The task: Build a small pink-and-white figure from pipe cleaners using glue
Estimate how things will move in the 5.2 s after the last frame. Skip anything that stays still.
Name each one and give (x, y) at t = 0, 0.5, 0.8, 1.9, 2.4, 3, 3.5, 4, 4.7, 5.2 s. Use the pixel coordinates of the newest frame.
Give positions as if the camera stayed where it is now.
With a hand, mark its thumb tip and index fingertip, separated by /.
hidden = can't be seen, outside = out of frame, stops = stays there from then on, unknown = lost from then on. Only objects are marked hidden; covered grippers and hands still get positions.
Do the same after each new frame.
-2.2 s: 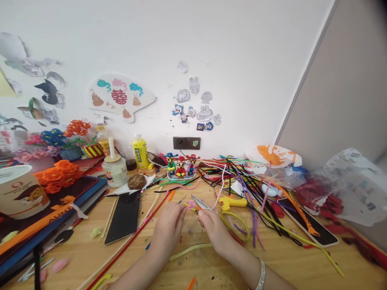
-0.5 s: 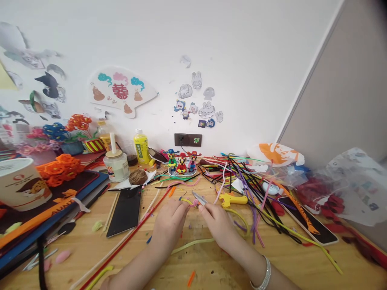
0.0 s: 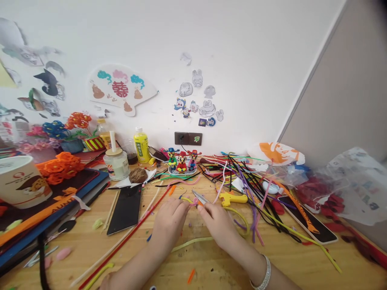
small pink pipe cleaner piece: (195, 202) (195, 202) (196, 202) (199, 209) (200, 210) (197, 206) (190, 203) (184, 201) (192, 205) (179, 195)
pipe cleaner figure head with pink hat: hidden hidden hidden (170, 206) (170, 206) (170, 206) (174, 205) (178, 204) (186, 212) (177, 206)
short blue pipe cleaner: (149, 238) (149, 238) (149, 238) (149, 238) (149, 238) (149, 238) (177, 201) (181, 196) (176, 226) (176, 226)
left hand: (188, 208)/(190, 209) (189, 207)/(191, 209) (188, 207)/(190, 208) (193, 211)/(196, 216) (195, 210)/(196, 218) (193, 208)/(193, 217) (173, 195)/(175, 201) (180, 199)/(181, 207) (188, 205)/(188, 212) (176, 192)/(178, 196)
right hand: (199, 206)/(203, 220) (200, 204)/(203, 218) (202, 202)/(204, 215) (202, 208)/(203, 211) (203, 211)/(204, 213) (202, 208)/(200, 209) (201, 217)/(199, 215) (200, 210)/(194, 203) (192, 228)/(185, 224) (239, 201)/(227, 190)

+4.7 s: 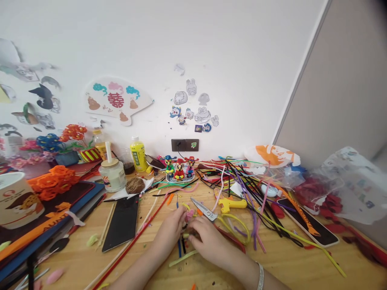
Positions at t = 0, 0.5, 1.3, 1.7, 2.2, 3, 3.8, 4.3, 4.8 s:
small pink pipe cleaner piece: (190, 213) (177, 205) (173, 202) (172, 203) (169, 202) (170, 202) (176, 207) (196, 222) (195, 219)
pipe cleaner figure head with pink hat: (184, 222) (175, 217) (172, 214) (171, 214) (170, 213) (170, 214) (174, 218) (190, 233) (186, 228)
yellow hot glue gun: (230, 204) (226, 204) (226, 187) (230, 183) (210, 203) (209, 203) (217, 204) (224, 206) (224, 206)
left hand: (186, 214)/(186, 222) (174, 201)/(176, 206) (169, 200)/(170, 206) (169, 200)/(171, 206) (165, 202)/(168, 207) (166, 201)/(168, 208) (172, 205)/(175, 207) (193, 220)/(195, 227) (183, 210)/(189, 214)
right hand: (191, 239)/(184, 235) (239, 207)/(226, 196) (235, 190)/(231, 179) (227, 188)/(225, 190) (208, 206)/(207, 225) (206, 206)/(210, 225) (225, 207)/(219, 198) (198, 214)/(198, 218) (201, 215)/(201, 222)

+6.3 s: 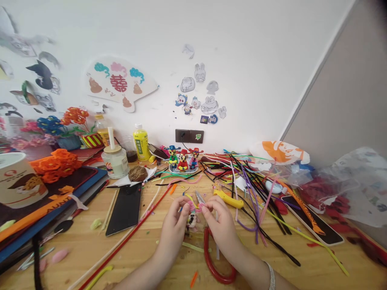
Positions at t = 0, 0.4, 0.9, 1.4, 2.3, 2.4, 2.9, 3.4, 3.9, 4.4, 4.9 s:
small pink pipe cleaner piece: (201, 207) (202, 203) (206, 201) (207, 202) (207, 203) (207, 203) (205, 200) (205, 203) (206, 204) (203, 201) (209, 207)
pipe cleaner figure head with pink hat: (191, 217) (194, 209) (194, 207) (196, 210) (196, 211) (196, 211) (195, 209) (195, 210) (196, 212) (193, 207) (198, 210)
left hand: (190, 203)/(190, 203) (202, 215)/(195, 194) (200, 215)/(195, 194) (199, 217)/(198, 197) (198, 219)/(198, 197) (198, 220)/(198, 198) (198, 215)/(196, 195) (198, 218)/(196, 197) (199, 219)/(196, 199) (195, 213)/(193, 203) (200, 219)/(197, 212)
right hand: (204, 206)/(201, 213) (208, 201)/(205, 207) (206, 204)/(204, 208) (206, 204)/(206, 210) (207, 205)/(206, 211) (206, 206)/(206, 212) (207, 202)/(204, 204) (206, 203)/(204, 211) (206, 205)/(204, 212) (218, 190)/(212, 194) (209, 197)/(204, 199)

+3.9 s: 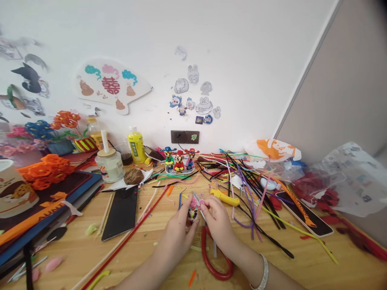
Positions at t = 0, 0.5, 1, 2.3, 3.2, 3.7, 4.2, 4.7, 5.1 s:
small pink pipe cleaner piece: (202, 204) (200, 202) (210, 208) (205, 203) (204, 203) (188, 188) (175, 200) stops
pipe cleaner figure head with pink hat: (192, 212) (190, 207) (195, 210) (191, 205) (191, 206) (176, 193) (166, 201) stops
left hand: (195, 219)/(193, 199) (192, 213)/(190, 203) (197, 219)/(194, 212) (197, 211)/(185, 211) (195, 213)/(187, 212) (179, 198)/(174, 197) (167, 204)/(158, 205) (169, 199)/(161, 205) (167, 199)/(162, 203)
right hand: (202, 204)/(201, 212) (213, 190)/(209, 194) (206, 197)/(200, 199) (201, 200)/(198, 205) (201, 201)/(198, 208) (206, 196)/(201, 195) (213, 194)/(207, 192) (242, 178)/(238, 175) (238, 183)/(233, 180)

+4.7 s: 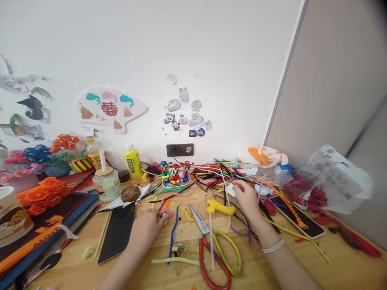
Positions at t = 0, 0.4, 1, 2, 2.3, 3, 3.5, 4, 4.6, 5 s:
long pink pipe cleaner: (224, 184) (225, 186) (217, 199) (221, 240) (212, 256) (187, 224) (191, 226) stops
left hand: (166, 214)/(159, 221) (164, 214)/(160, 218) (164, 207)/(167, 205) (188, 222)/(192, 214) (185, 219)/(187, 225) (187, 218)/(185, 211) (190, 220)/(189, 221) (193, 227)/(196, 233) (191, 230)/(195, 238) (191, 232)/(197, 239)
right hand: (236, 186)/(231, 184) (233, 192)/(228, 189) (214, 205)/(209, 206) (203, 205)/(200, 217) (195, 215)/(191, 231) (190, 228)/(185, 227) (192, 224)/(189, 220) (193, 226)/(196, 231) (194, 228)/(195, 231) (196, 228)/(196, 231)

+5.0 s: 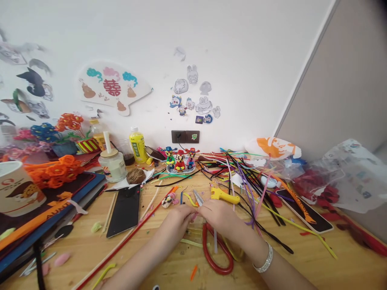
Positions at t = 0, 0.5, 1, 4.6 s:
scissors with red and yellow handles: (208, 222) (208, 222) (208, 222) (218, 204)
long pink pipe cleaner: (196, 213) (197, 213) (196, 211) (192, 194)
left hand: (195, 216)/(200, 223) (197, 215)/(199, 222) (196, 212)/(192, 223) (187, 196)/(183, 208)
right hand: (200, 214)/(199, 216) (200, 212)/(199, 215) (199, 212)/(199, 213) (210, 209)/(212, 210)

